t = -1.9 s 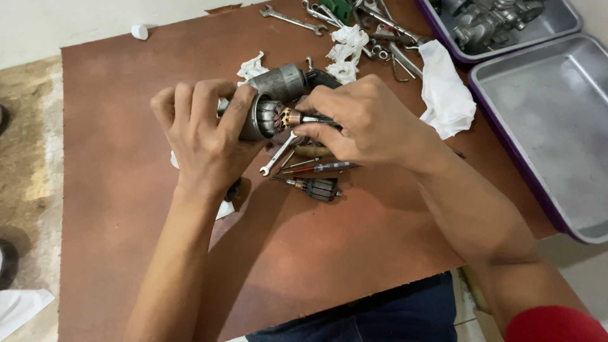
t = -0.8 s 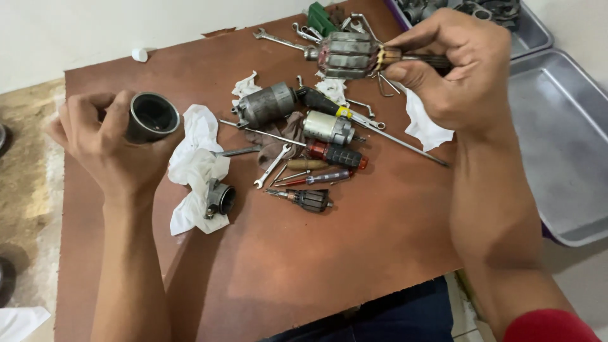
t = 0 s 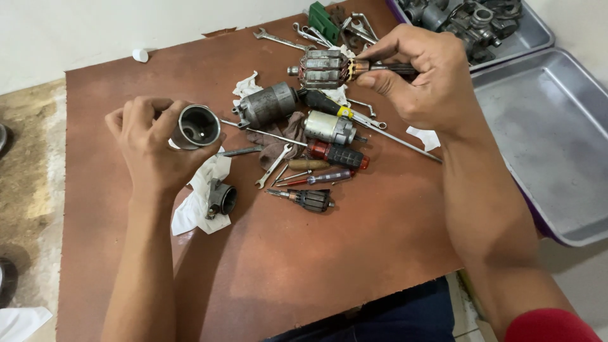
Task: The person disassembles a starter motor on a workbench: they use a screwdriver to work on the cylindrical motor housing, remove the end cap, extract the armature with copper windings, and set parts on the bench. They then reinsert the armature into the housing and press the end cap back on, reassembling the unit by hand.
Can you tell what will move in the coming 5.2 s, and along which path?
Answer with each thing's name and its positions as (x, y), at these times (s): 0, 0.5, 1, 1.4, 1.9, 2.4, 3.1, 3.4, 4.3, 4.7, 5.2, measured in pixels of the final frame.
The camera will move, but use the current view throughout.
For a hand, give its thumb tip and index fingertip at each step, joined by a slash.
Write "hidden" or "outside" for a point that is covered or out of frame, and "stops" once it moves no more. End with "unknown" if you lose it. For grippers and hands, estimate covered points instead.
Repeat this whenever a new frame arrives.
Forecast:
silver cylindrical motor housing: (194, 128) (204, 130) (209, 133) (215, 135) (216, 136) (214, 136) (216, 136) (219, 136) (222, 139) (226, 141) (252, 154)
silver armature with copper windings: (339, 69) (330, 82) (322, 96) (300, 113) (292, 147) (290, 163) (256, 209) (258, 209) (283, 207) stops
dark armature with shaft: (308, 199) (308, 199) (308, 199) (308, 199) (308, 199) (308, 199) (308, 199) (308, 199) (298, 176) (293, 164) (272, 155)
left hand: (223, 125)/(191, 102) (238, 135)/(204, 106) (235, 137)/(215, 106) (242, 139)/(219, 114) (240, 136)/(217, 116) (239, 137)/(213, 114) (239, 136)/(216, 114) (239, 138)/(215, 114) (243, 143)/(222, 116) (247, 152)/(229, 116) (268, 164)/(259, 129)
right hand: (356, 78)/(363, 60) (346, 92)/(351, 69) (341, 104)/(342, 87) (325, 121)/(322, 108) (312, 147)/(320, 138) (309, 162)/(313, 154) (273, 219)/(273, 217) (272, 224)/(273, 219) (284, 195)/(289, 186) (295, 150)/(297, 144) (286, 152)/(285, 147)

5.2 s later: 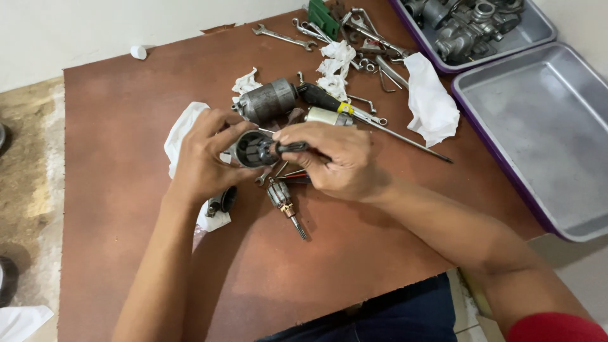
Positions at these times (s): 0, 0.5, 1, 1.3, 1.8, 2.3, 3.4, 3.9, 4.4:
silver cylindrical motor housing: (249, 150) (260, 155) (263, 159) (266, 163) (264, 158) (265, 161) (265, 156) (251, 127) (259, 130)
dark armature with shaft: (267, 150) (273, 148) (276, 151) (286, 159) (278, 158) (273, 164) (272, 155) (286, 132) (302, 136)
left hand: (265, 160)/(255, 125) (275, 171)/(267, 131) (282, 171)/(262, 133) (275, 179)/(267, 144) (284, 164)/(264, 135) (280, 167)/(265, 137) (262, 139)/(257, 135) (267, 142)/(168, 63) (304, 142)/(259, 95)
right hand: (282, 147)/(281, 142) (289, 135)/(285, 131) (298, 146)/(296, 138) (295, 169)/(303, 145) (284, 162)/(297, 152) (287, 163)/(282, 149) (277, 167)/(284, 156) (283, 140)/(286, 127) (283, 139)/(278, 153)

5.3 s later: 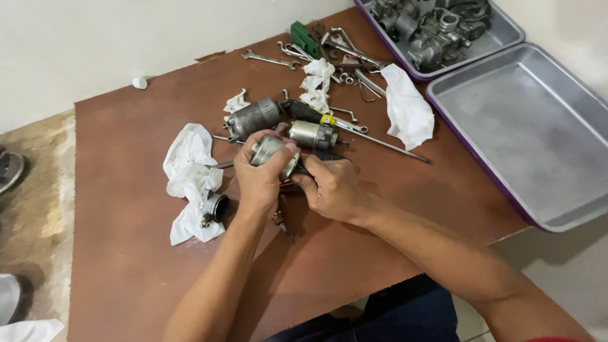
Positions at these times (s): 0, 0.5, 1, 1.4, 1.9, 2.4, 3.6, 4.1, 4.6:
silver cylindrical motor housing: (275, 157) (275, 157) (276, 159) (274, 158) (281, 158) (268, 156) (250, 151) (266, 155) (269, 157)
dark armature with shaft: (301, 167) (303, 167) (302, 170) (299, 166) (307, 168) (292, 165) (282, 157) (290, 163) (295, 165)
left hand: (290, 144)/(275, 137) (290, 147)/(276, 138) (291, 148)/(278, 141) (288, 146)/(275, 141) (299, 149)/(284, 141) (279, 141)/(268, 139) (258, 131)/(250, 134) (280, 141)/(266, 138) (279, 146)/(267, 139)
right hand: (293, 175)/(303, 173) (289, 174)/(303, 183) (295, 178)/(306, 179) (291, 173)/(305, 184) (292, 169)/(304, 184) (293, 172)/(299, 165) (296, 176)/(298, 155) (296, 166)/(295, 160) (296, 163)/(304, 187)

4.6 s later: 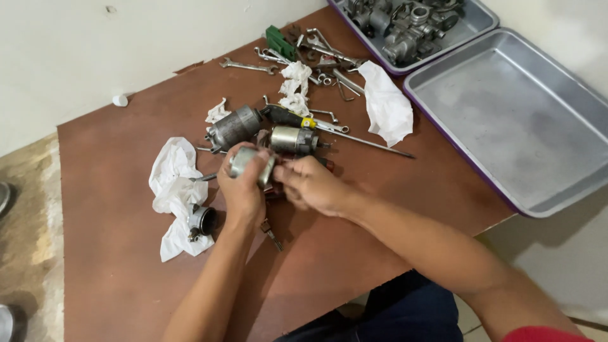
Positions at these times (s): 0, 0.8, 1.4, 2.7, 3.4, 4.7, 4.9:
silver cylindrical motor housing: (252, 164) (256, 162) (254, 159) (263, 168) (266, 159) stops
dark armature with shaft: (276, 171) (280, 174) hidden (288, 193) (291, 184) stops
left hand: (261, 153)/(248, 147) (270, 149)/(259, 142) (269, 144)/(259, 140) (241, 144)/(264, 147) (228, 140)/(269, 129) (224, 137)/(268, 131) (222, 137)/(267, 131)
right hand: (278, 169)/(287, 192) (284, 163)/(293, 191) (273, 169)/(291, 196) (282, 173)/(280, 203) (287, 163)/(295, 191) (293, 160)/(301, 199) (290, 168)/(294, 198)

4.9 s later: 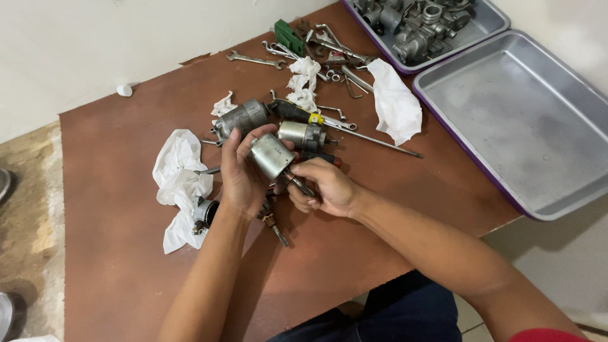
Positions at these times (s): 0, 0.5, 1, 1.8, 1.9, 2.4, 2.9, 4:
silver cylindrical motor housing: (271, 156) (265, 164) (268, 170) (269, 167) (267, 166) (258, 157) stops
dark armature with shaft: (294, 180) (287, 174) (287, 173) (287, 171) (288, 171) (277, 161) stops
left hand: (228, 130)/(272, 126) (243, 139)/(258, 136) (259, 151)/(267, 136) (264, 147)/(260, 140) (261, 145)/(258, 138) (250, 135)/(254, 137) (242, 129)/(245, 133) (251, 129)/(254, 135)
right hand: (295, 163)/(298, 193) (280, 179)/(284, 195) (289, 178)/(293, 193) (285, 171)/(303, 183) (278, 179)/(299, 186) (274, 163)/(291, 187) (270, 161)/(289, 181) (270, 163)/(289, 177)

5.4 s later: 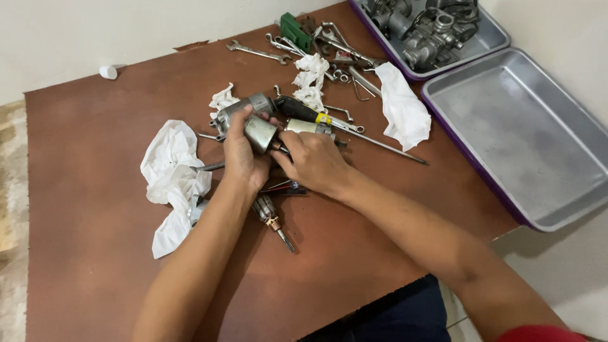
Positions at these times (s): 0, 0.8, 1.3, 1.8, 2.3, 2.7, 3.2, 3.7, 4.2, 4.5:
silver cylindrical motor housing: (259, 133) (265, 147) (285, 182) (282, 187) (279, 186) (276, 185) (268, 170) (273, 143) stops
dark armature with shaft: (279, 146) (287, 152) (311, 194) (307, 198) (302, 201) (306, 201) (294, 178) (295, 150) (305, 162) (305, 158)
left hand: (248, 106)/(254, 116) (256, 119)/(258, 126) (276, 157)/(277, 157) (298, 174)/(281, 163) (294, 176)/(278, 164) (291, 177)/(274, 162) (277, 158)/(266, 149) (281, 138)/(272, 128) (291, 146)/(280, 132) (287, 142)/(277, 129)
right hand: (275, 152)/(282, 137) (277, 162)/(293, 173) (292, 203)/(314, 207) (304, 195)/(326, 219) (295, 202)/(303, 194) (286, 200)/(309, 211) (281, 181)/(286, 173) (291, 158)/(287, 137) (299, 160)/(302, 177) (294, 163)/(291, 160)

